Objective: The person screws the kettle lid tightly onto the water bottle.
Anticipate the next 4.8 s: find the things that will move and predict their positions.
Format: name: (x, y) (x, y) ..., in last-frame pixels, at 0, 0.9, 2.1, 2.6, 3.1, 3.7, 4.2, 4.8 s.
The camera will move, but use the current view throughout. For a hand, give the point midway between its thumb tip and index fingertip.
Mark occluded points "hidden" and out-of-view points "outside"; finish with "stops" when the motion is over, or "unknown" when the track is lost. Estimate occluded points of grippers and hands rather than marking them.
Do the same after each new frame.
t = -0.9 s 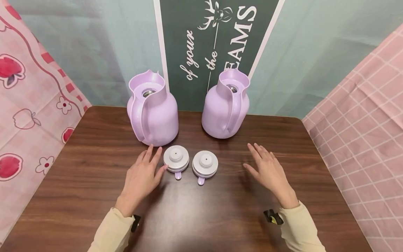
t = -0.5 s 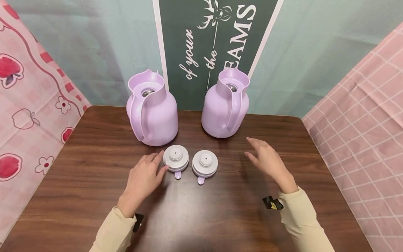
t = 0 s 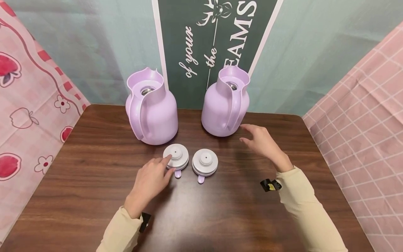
left hand: (175, 164) (183, 171) (185, 171) (185, 171) (185, 171) (183, 167) (185, 158) (192, 149)
right hand: (246, 132) (235, 123) (234, 122) (233, 122) (234, 121) (233, 119) (235, 119) (242, 127)

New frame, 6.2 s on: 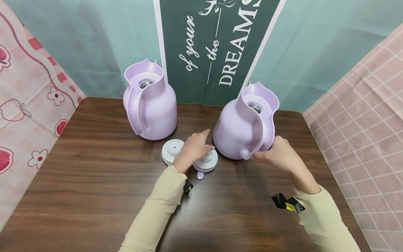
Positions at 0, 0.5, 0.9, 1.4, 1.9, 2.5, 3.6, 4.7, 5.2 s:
lilac thermos jug: (246, 125) (250, 133) (253, 135) (253, 135) (255, 138) stops
left hand: (216, 138) (223, 142) (229, 143) (228, 143) (230, 145) (230, 147) (214, 162) (215, 155) (215, 155)
right hand: (262, 155) (267, 168) (269, 172) (268, 173) (269, 175) stops

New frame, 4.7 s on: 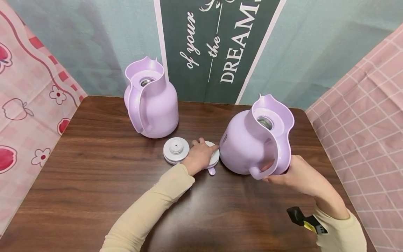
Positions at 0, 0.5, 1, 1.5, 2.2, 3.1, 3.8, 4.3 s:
lilac and white thermos lid: (208, 155) (208, 155) (206, 155) (207, 147) (207, 128) (226, 111) (249, 104) (272, 102)
left hand: (217, 153) (217, 154) (214, 157) (213, 150) (212, 127) (233, 109) (249, 102) (271, 98)

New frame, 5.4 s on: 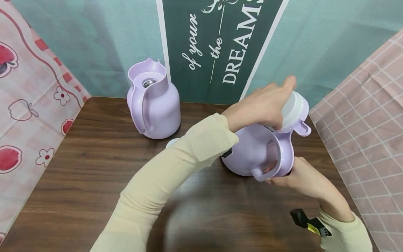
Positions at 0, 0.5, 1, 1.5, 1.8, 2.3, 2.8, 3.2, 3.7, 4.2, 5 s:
lilac and white thermos lid: (291, 111) (287, 113) (287, 114) (286, 115) (286, 116) (286, 116) (284, 116) stops
left hand: (291, 108) (286, 110) (288, 110) (297, 113) (301, 113) (305, 113) (300, 118) (294, 117) (294, 118) (292, 119) (289, 118)

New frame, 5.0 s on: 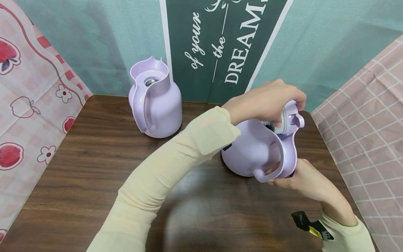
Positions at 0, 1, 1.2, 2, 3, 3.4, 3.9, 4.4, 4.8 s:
left hand: (292, 119) (293, 119) (291, 119) (287, 116) (284, 118) (284, 119) (283, 118) stops

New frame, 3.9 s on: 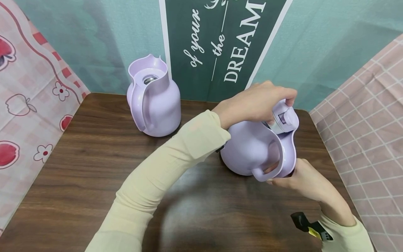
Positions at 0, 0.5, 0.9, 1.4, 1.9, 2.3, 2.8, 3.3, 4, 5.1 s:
left hand: (283, 116) (283, 116) (282, 115) (280, 113) (280, 113) (286, 114) (283, 114) (279, 113) (279, 111) (277, 125)

